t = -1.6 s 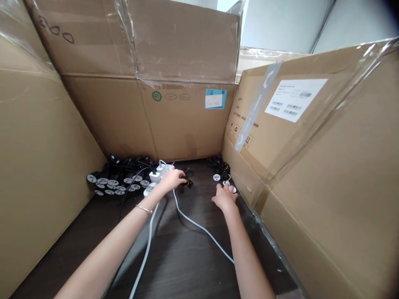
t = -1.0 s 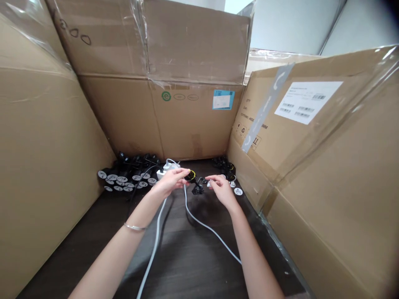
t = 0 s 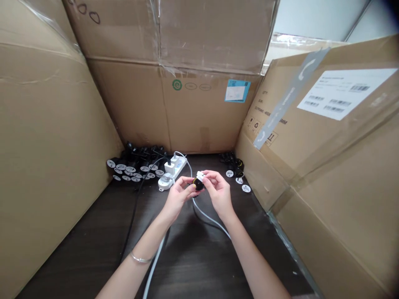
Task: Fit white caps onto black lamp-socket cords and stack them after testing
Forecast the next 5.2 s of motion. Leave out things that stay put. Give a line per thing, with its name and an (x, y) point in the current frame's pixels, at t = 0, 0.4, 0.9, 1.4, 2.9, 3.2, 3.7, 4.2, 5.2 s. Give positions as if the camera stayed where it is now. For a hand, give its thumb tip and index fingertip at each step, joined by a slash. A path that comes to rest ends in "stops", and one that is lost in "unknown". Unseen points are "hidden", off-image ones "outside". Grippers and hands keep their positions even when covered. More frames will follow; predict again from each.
black lamp-socket cord: (198, 184) (196, 186) (194, 186) (194, 187) (193, 179) (192, 178) (191, 178) (192, 180) (192, 186)
white round cap: (200, 176) (197, 178) (196, 182) stops
left hand: (196, 185)/(195, 181) (194, 185)/(193, 181) (192, 183)/(190, 179) (191, 182)/(191, 177) (193, 187)/(195, 176) (195, 189)/(195, 175) (193, 187)/(194, 175) (194, 188)/(193, 172) (191, 185)/(189, 179)
right hand: (205, 179)/(204, 179) (201, 183)/(199, 183) (198, 189)/(196, 180) (198, 182)/(198, 177) (196, 183)/(194, 177) (195, 183)/(193, 178) (194, 185)/(192, 176) (196, 184)/(193, 176) (193, 186)/(194, 178)

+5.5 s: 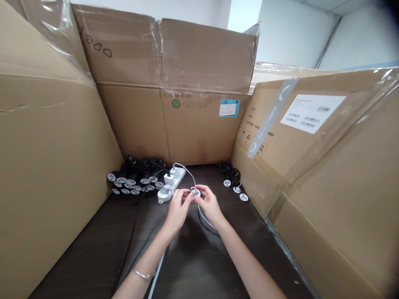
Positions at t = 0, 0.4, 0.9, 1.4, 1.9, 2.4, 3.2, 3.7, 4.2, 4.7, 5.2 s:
black lamp-socket cord: (195, 196) (193, 198) (196, 191) (195, 195) (195, 192) (195, 199) (193, 202) (194, 200) (197, 194) (174, 176) (123, 161)
white round cap: (195, 193) (194, 195) (194, 198) (195, 198) (195, 196) (195, 198) (193, 200) (192, 203) (194, 201) hidden hidden
left hand: (191, 194)/(192, 193) (191, 193)/(193, 191) (193, 195)/(194, 192) (193, 194)/(195, 192) (194, 196)/(195, 189) (195, 198)/(196, 196) (190, 196)/(192, 199) (191, 199)/(192, 202) (193, 196)/(196, 196) (170, 181)/(169, 177) (121, 164)/(120, 160)
right hand: (194, 197)/(196, 187) (192, 199)/(192, 190) (195, 195)/(193, 190) (197, 194)/(194, 192) (200, 192)/(200, 190) (198, 194)/(195, 192) (195, 196)/(191, 191) (197, 199)/(190, 196) (198, 198)/(193, 191) (190, 209)/(199, 189) (201, 197)/(206, 184)

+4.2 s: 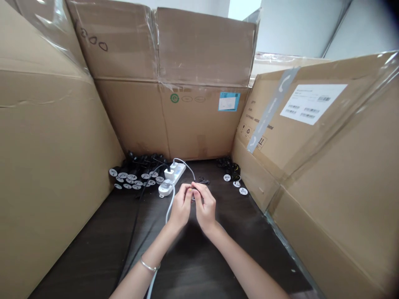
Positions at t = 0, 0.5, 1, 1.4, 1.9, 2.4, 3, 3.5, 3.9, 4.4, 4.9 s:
black lamp-socket cord: (196, 187) (172, 170) (123, 156) (123, 161) stops
white round cap: (193, 194) hidden hidden hidden (116, 166) (113, 171) stops
black lamp-socket cord: hidden hidden hidden hidden (237, 169) (236, 168) (191, 192) (181, 197) (180, 194) (182, 188) (183, 187)
white round cap: (243, 191) (243, 191) (243, 191) (243, 191) (243, 191) (243, 191) (243, 191) (243, 192) (230, 182) (195, 187) (192, 190)
left hand: (192, 189)/(195, 190) (169, 175)/(168, 171) (121, 160)/(120, 155) (118, 164)/(117, 161) (118, 164)/(111, 159) (186, 188)/(188, 181) (189, 191)/(193, 182) (181, 187)/(190, 186) (180, 186)/(183, 188) (180, 186)/(185, 186) (180, 186)/(186, 190)
right hand: (197, 191)/(192, 184) (189, 201)/(197, 182) (200, 190)/(204, 177) (200, 190)/(203, 178) (209, 183)/(205, 179) (233, 173)/(234, 170) (189, 196)/(190, 189) (236, 191)/(238, 184) (229, 183)/(227, 179) (199, 189)/(199, 182) (194, 194)/(197, 188)

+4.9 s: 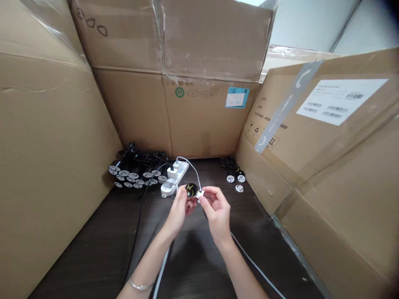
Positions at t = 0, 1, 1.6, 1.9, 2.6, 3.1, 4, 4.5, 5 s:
black lamp-socket cord: (191, 190) (194, 195) (194, 198) (196, 202) (196, 198) (196, 198) (194, 198) (191, 193) (193, 193)
left hand: (186, 187)/(192, 192) (192, 191)/(199, 194) (196, 192)/(198, 191) (197, 193)/(202, 194) (196, 195)/(200, 197) (195, 194)/(199, 198) (192, 190)/(198, 191) (185, 188)/(195, 188) (187, 188)/(194, 191)
right hand: (202, 197)/(204, 191) (199, 199)/(199, 192) (201, 201)/(206, 184) (200, 196)/(198, 186) (203, 194)/(195, 184) (202, 197)/(194, 185) (204, 195)/(202, 192) stops

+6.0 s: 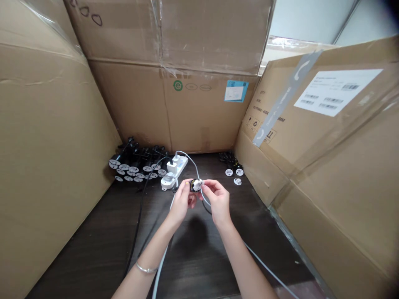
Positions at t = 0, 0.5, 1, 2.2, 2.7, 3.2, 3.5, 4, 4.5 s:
black lamp-socket cord: (193, 185) (195, 189) (196, 191) (196, 193) (195, 194) (196, 193) (196, 193) (197, 194) (195, 198)
white round cap: (198, 184) (198, 186) (198, 188) (198, 194) (196, 191) (197, 190) (197, 190) (198, 192) (195, 196)
left hand: (189, 181)/(196, 183) (196, 185)/(198, 183) (196, 185)/(199, 185) (197, 187)/(201, 188) (194, 184)/(200, 190) (200, 192)/(203, 190) (198, 190)/(203, 189) (201, 194)/(203, 190) (195, 187)/(201, 187)
right hand: (203, 185)/(203, 183) (200, 187)/(203, 184) (202, 186)/(201, 187) (201, 188)/(201, 187) (202, 187)/(199, 182) (201, 187)/(198, 185) (203, 186)/(199, 182) (202, 187)/(193, 187) (201, 189)/(192, 181)

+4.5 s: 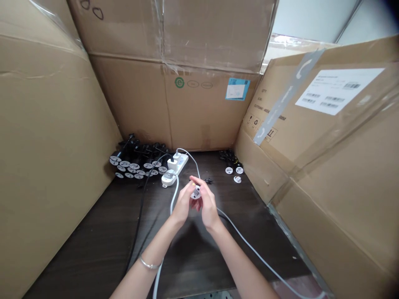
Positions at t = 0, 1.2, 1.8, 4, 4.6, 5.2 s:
black lamp-socket cord: (196, 194) (198, 190) (197, 190) (151, 143) (131, 148) (132, 146)
white round cap: (196, 193) (198, 189) (197, 188) (156, 158) hidden hidden
left hand: (196, 184)/(201, 184) (205, 190)/(204, 186) (204, 190)/(203, 185) (154, 159)/(150, 140) (139, 153)/(142, 149) (140, 153)/(143, 143)
right hand: (202, 185)/(193, 178) (204, 185)/(193, 179) (203, 185)/(195, 181) outside/(330, 246) (270, 189)/(259, 183) (227, 168)/(230, 163)

